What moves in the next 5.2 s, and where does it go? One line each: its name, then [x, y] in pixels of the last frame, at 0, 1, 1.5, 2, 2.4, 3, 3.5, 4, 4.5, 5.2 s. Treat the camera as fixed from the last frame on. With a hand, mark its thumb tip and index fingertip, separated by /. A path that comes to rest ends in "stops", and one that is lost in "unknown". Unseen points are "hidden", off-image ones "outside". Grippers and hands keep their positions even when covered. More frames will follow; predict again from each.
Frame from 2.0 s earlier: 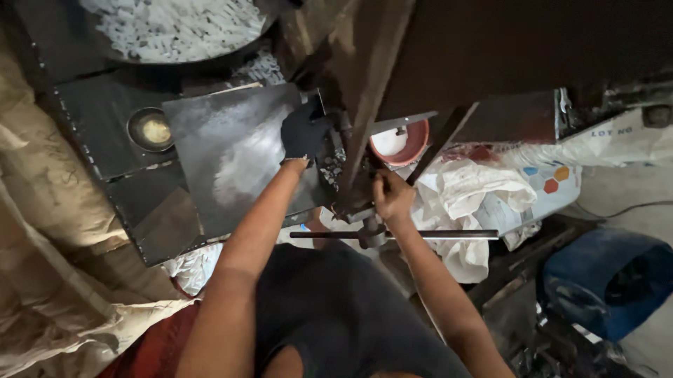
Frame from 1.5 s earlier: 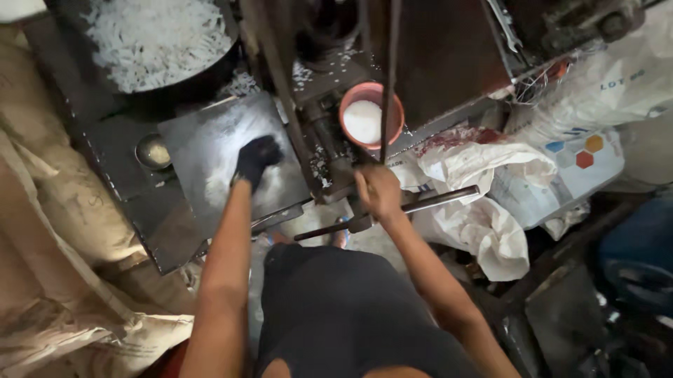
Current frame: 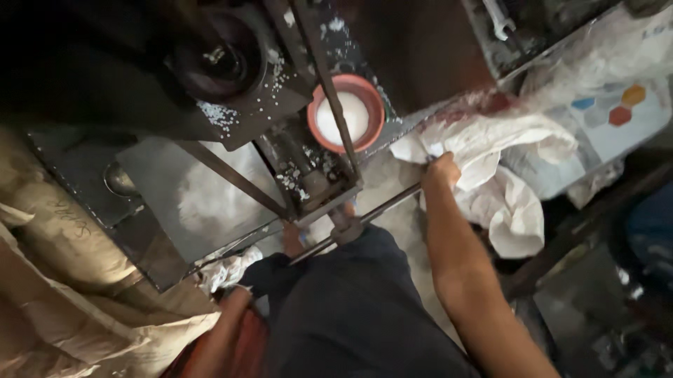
left hand: [291, 268]/[285, 261] [282, 173]/[291, 175] [280, 174]/[290, 177] [281, 176]/[289, 179] [280, 176]/[289, 182] [279, 174]/[288, 183] [281, 182]/[279, 179] [285, 267]/[275, 264] [288, 275]/[277, 273] [302, 240]/[301, 236]
right hand: [451, 153]/[438, 162] outside outside outside outside outside outside unknown

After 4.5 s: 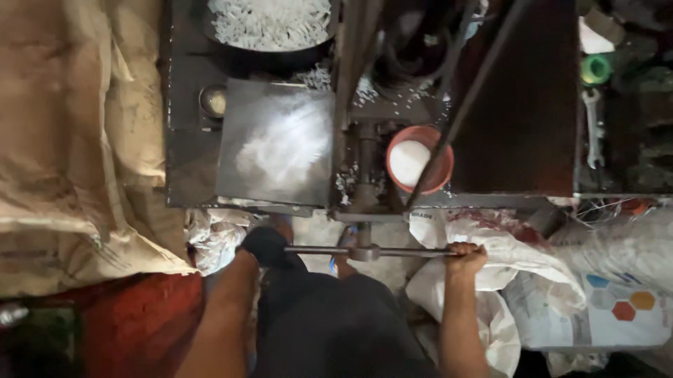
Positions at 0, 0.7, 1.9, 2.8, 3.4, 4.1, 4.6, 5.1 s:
left hand: [286, 259]/[276, 252] [314, 238]/[313, 234] [358, 129]/[350, 103] [273, 152]/[254, 128] [238, 191]/[239, 184] [296, 171]/[297, 159] [343, 127]/[340, 119] [273, 160]/[269, 121]
right hand: [484, 238]/[476, 245] [306, 292]/[305, 284] [400, 124]/[395, 120] [354, 174]/[353, 167] [258, 159]/[296, 131] [270, 202]/[261, 188] [365, 179]/[368, 180] [362, 176]/[367, 177]

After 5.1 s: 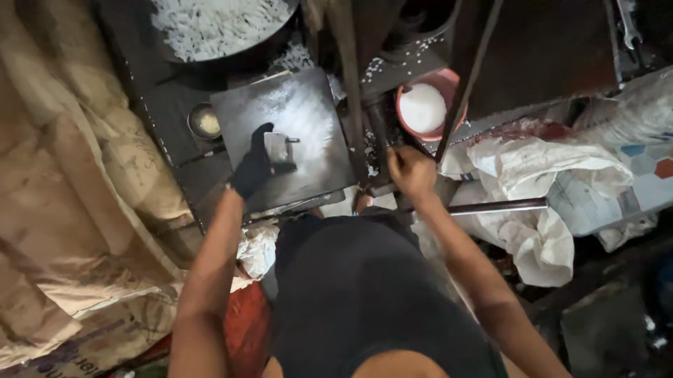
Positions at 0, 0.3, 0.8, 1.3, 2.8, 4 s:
small steel mould block with pins: [278, 149] [278, 160] [306, 151] [321, 149] [267, 154] [267, 154]
left hand: [291, 164]/[270, 126] [296, 176]/[266, 140] [311, 170]/[300, 128] [326, 165]/[326, 128] [235, 157]/[235, 150] [325, 168]/[316, 159]
right hand: [389, 149]/[393, 147] [389, 149]/[393, 147] [390, 147]/[394, 146] [393, 150]/[396, 147] [317, 162]/[313, 165] [361, 167]/[363, 164]

